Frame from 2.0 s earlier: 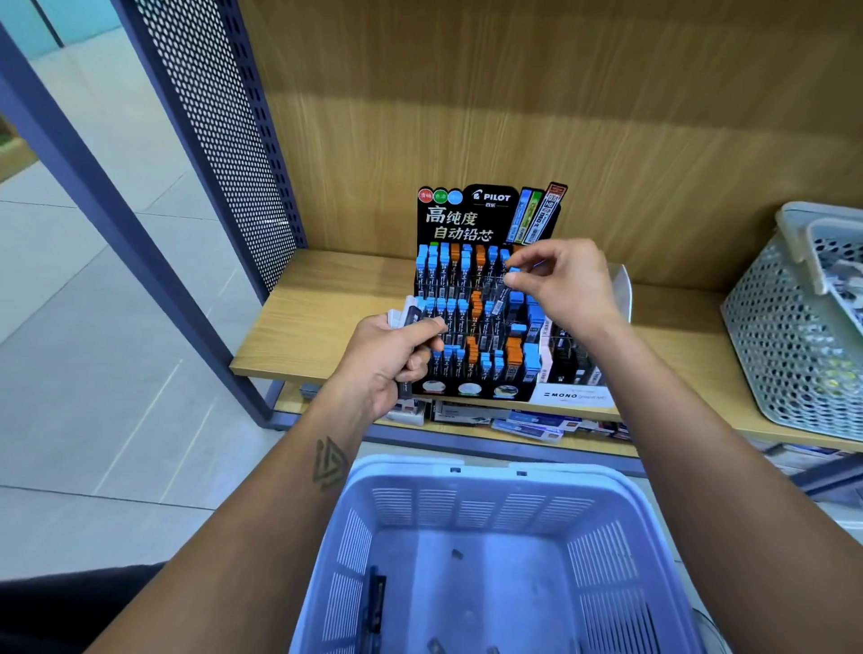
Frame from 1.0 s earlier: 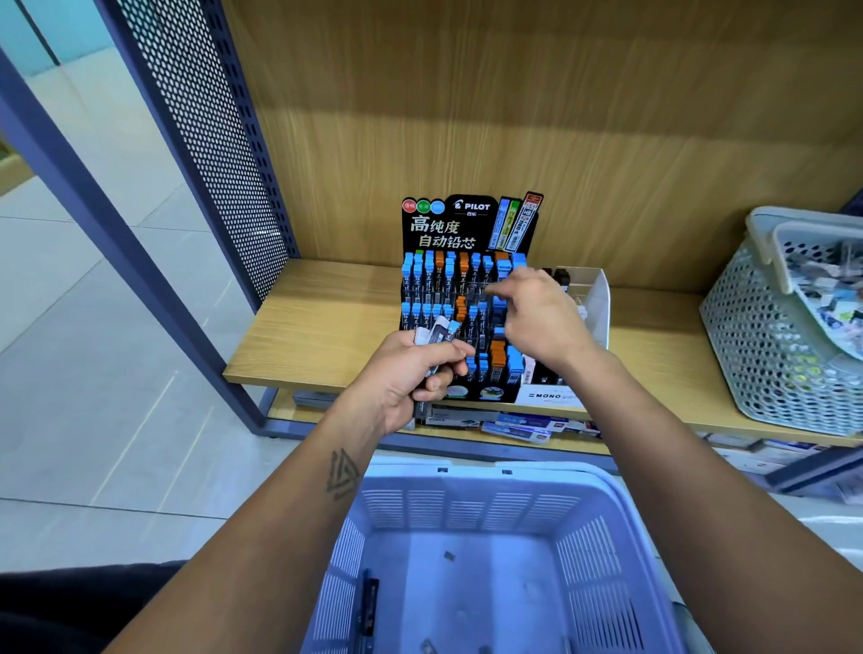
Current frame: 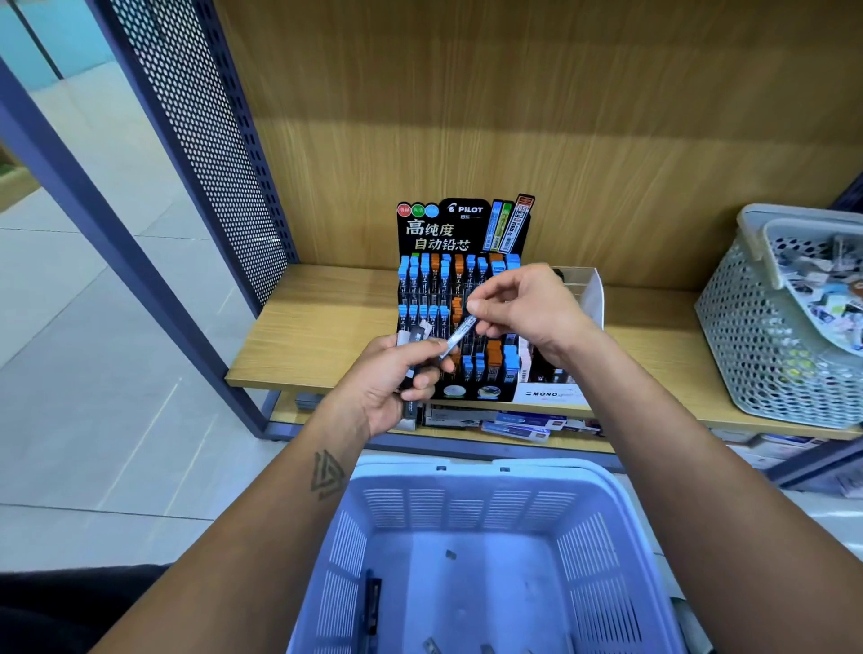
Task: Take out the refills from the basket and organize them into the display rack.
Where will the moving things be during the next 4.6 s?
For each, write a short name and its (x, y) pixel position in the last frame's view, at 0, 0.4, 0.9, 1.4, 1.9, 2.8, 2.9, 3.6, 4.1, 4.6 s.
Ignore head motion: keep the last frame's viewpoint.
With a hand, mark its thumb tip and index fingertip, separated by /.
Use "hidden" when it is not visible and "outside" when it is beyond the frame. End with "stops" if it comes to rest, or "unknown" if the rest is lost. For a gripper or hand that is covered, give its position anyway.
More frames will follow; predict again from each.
dark clear lead refill case: (458, 336) (493, 307) (446, 321) (442, 320) hidden hidden hidden hidden hidden hidden
white lead refill case: hidden hidden hidden hidden (417, 338) (502, 325) (518, 325) (610, 328) (582, 317) (572, 325)
bunch of white and dark refill cases: (410, 351) (402, 342) (378, 341) (372, 343) (404, 356) (442, 353) (455, 350) (526, 348) (516, 352) (517, 354)
left hand: (446, 351)/(451, 356) (430, 336)/(430, 343) (405, 332)/(409, 336) (397, 335)/(399, 342) (448, 362)/(442, 363) (481, 350)/(487, 354) (494, 348)/(499, 354) (542, 341)/(553, 348) (533, 347)/(541, 355) (536, 350)/(545, 358)
right hand: (472, 312)/(471, 305) (500, 285)/(498, 277) (450, 298)/(448, 293) (439, 311)/(442, 306) (421, 330)/(420, 330) (529, 295)/(516, 306) (546, 294)/(530, 307) (622, 310)/(626, 307) (594, 291)/(591, 285) (579, 316)/(579, 315)

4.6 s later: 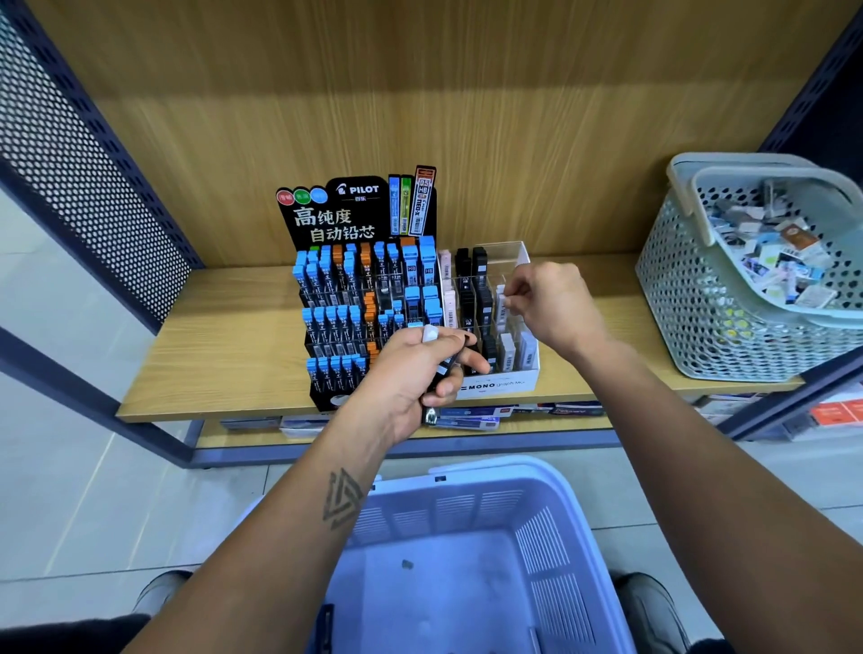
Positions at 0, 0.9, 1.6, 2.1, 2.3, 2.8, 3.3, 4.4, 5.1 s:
black lead refill case: hidden (450, 337) (453, 334) (459, 331) (468, 314) (475, 266) (471, 256) (467, 267) hidden
white lead refill case: hidden hidden (397, 322) (421, 314) (415, 322) (407, 334) (404, 331) (401, 336) (403, 349)
bunch of white and dark refill cases: (437, 351) (406, 352) hidden hidden hidden hidden hidden hidden hidden
left hand: (456, 344)/(470, 350) (426, 336)/(442, 338) (430, 330)/(423, 314) (457, 329)/(442, 312) (460, 327)/(445, 316) (433, 347)/(443, 348) (430, 347)/(440, 345) (427, 354)/(437, 351) (437, 383)/(431, 358)
right hand: (508, 297)/(508, 295) (473, 333)/(474, 321) (444, 355)/(444, 330) (455, 348)/(456, 340) (475, 328)/(469, 297) (489, 241)/(486, 231) (479, 232)/(473, 223) (494, 264)/(466, 251) (407, 350)/(404, 339)

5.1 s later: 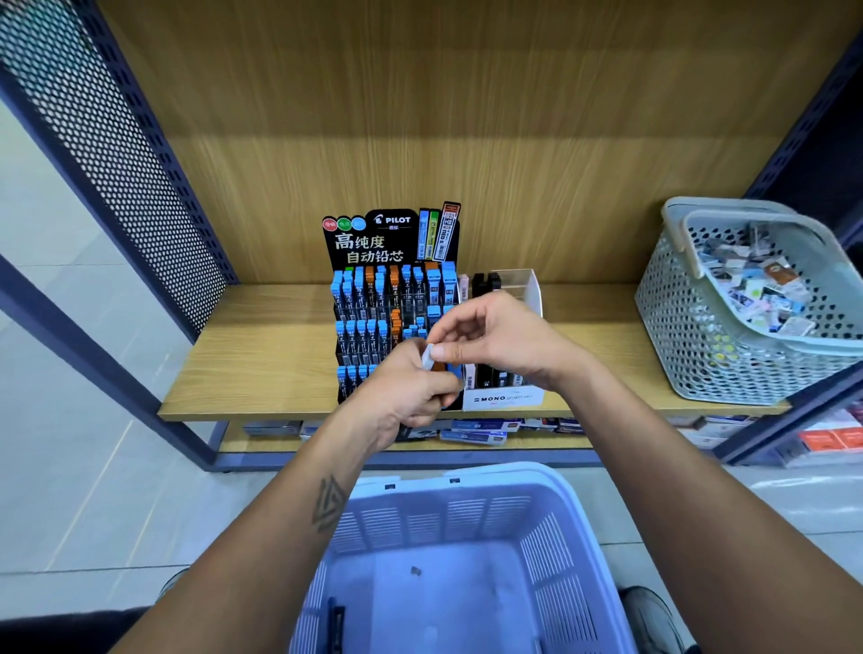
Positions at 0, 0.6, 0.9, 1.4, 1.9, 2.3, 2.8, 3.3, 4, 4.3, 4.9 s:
white lead refill case: (429, 357) (465, 347) (485, 340) (490, 356) (511, 339) (529, 347) (534, 325) (514, 326) (515, 328) (514, 330) hidden
black lead refill case: hidden (416, 411) hidden hidden hidden hidden hidden hidden hidden hidden (428, 397)
left hand: (457, 389)/(452, 367) (446, 365)/(468, 376) (458, 350)/(470, 362) (483, 354)/(484, 343) (497, 355)/(507, 365) (513, 368)/(511, 363) (474, 373)/(492, 370) (472, 375)/(490, 373) (467, 373)/(487, 374) (464, 374)/(483, 373) (418, 310)/(451, 348)
right hand: (434, 357)/(431, 348) (480, 326)/(477, 325) (503, 349)/(496, 330) (493, 367)/(490, 358) (517, 339)/(509, 310) (542, 328)/(541, 321) (546, 309)/(544, 297) (523, 312)/(516, 302) (519, 310)/(510, 304) (515, 319)/(509, 312) (454, 351)/(449, 352)

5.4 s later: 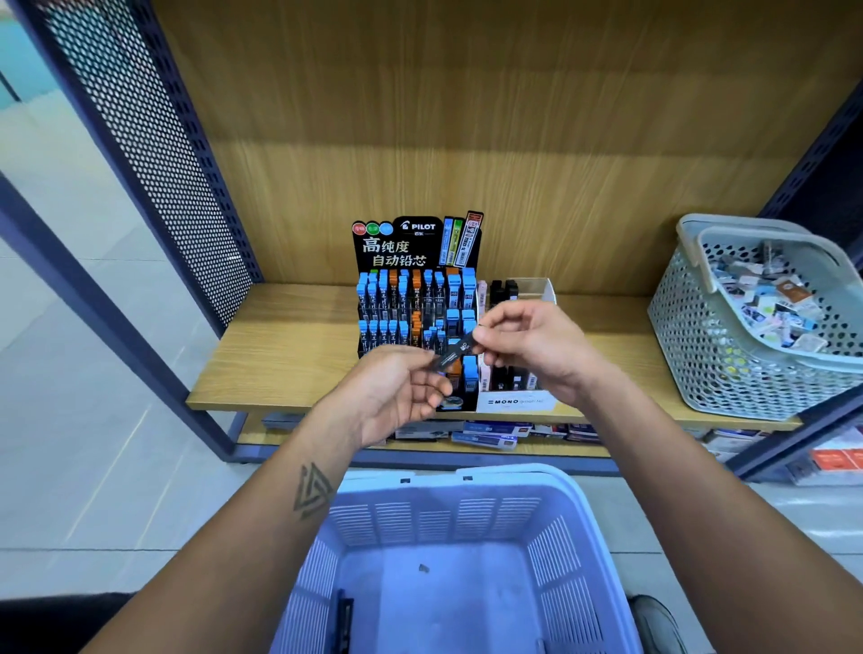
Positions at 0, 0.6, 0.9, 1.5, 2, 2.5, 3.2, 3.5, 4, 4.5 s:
black lead refill case: (454, 353) (487, 351) (494, 348) (532, 318) (523, 287) (518, 291) (512, 296) (513, 294) (513, 294) hidden
left hand: (432, 349)/(449, 368) (461, 337)/(461, 325) (480, 336)/(482, 323) (495, 342)/(503, 338) (502, 347)/(492, 309) (489, 354)/(490, 329) (488, 351)/(488, 327) (477, 346)/(489, 333) (344, 598)/(355, 598) (360, 635)/(351, 599)
right hand: (475, 341)/(477, 335) (506, 374)/(506, 355) (507, 377)/(505, 354) (551, 306)/(555, 292) (537, 272)/(536, 261) (526, 273)/(519, 264) (537, 317)/(518, 286) (542, 314)/(522, 288) (414, 572)/(393, 578) outside/(477, 618)

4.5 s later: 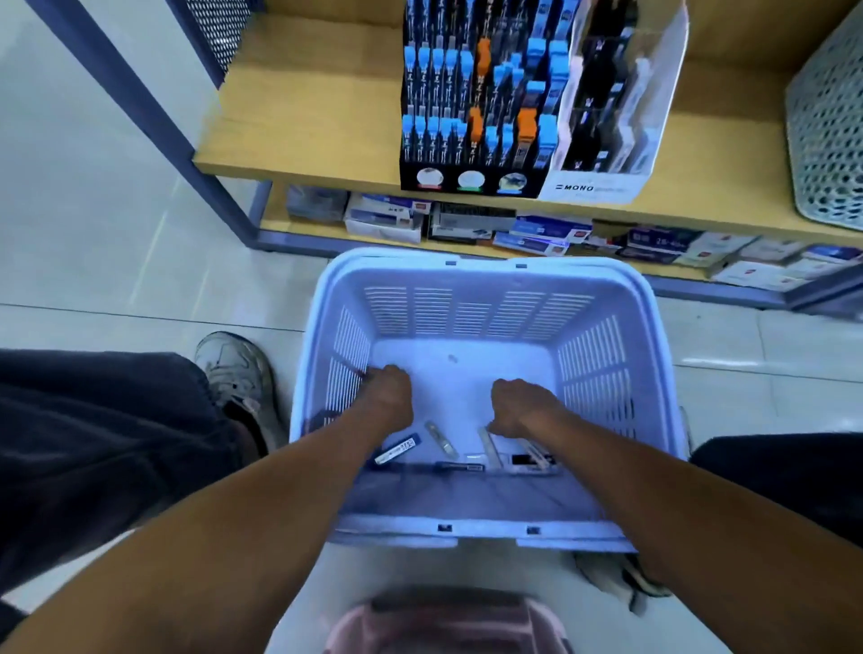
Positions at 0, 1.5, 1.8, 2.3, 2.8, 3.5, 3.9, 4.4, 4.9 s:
bunch of assorted refill cases: (452, 453) (441, 407) (436, 406) (445, 402) (457, 389) (454, 382) (447, 374) (410, 358) (420, 429)
left hand: (397, 403)/(388, 377) (411, 416)/(416, 389) (409, 426)/(408, 382) (457, 444)/(427, 378) (441, 419)/(430, 399) (433, 397)/(429, 389) (459, 371)/(463, 377) (427, 382)/(421, 381) (415, 433)/(407, 427)
right hand: (496, 425)/(504, 402) (479, 461)/(482, 451) (498, 409)/(498, 409) (516, 434)/(518, 411) (482, 403)/(482, 375) (489, 395)/(495, 383) (457, 387)/(464, 382) (467, 390)/(447, 377) (505, 393)/(508, 385)

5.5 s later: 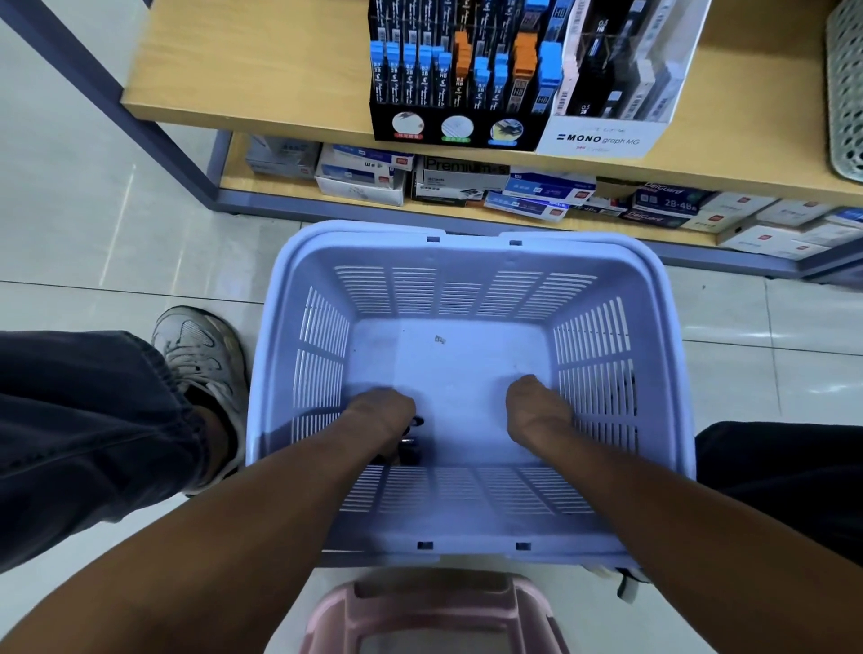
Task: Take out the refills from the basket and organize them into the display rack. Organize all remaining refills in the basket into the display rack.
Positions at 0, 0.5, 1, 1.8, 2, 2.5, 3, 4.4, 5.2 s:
bunch of assorted refill cases: (410, 427) (411, 449) (412, 456) (415, 372) (398, 378) (416, 431) (421, 393) outside outside
blue-capped lead refill case: hidden hidden hidden (408, 428) (408, 428) (439, 404) (444, 364) outside outside
blue plastic shopping basket: (462, 394) (455, 414) stops
left hand: (395, 459)/(395, 436) (392, 463)/(403, 441) (390, 470)/(396, 449) (418, 400)/(402, 389) (401, 391)/(387, 377) (399, 453)/(401, 441) (411, 424)/(415, 424) outside outside
right hand: (528, 419)/(529, 394) (429, 427)/(434, 419) (433, 491)/(444, 477) (427, 392)/(423, 389) (426, 417)/(418, 396) (452, 398)/(459, 393) (458, 369)/(465, 375) outside outside

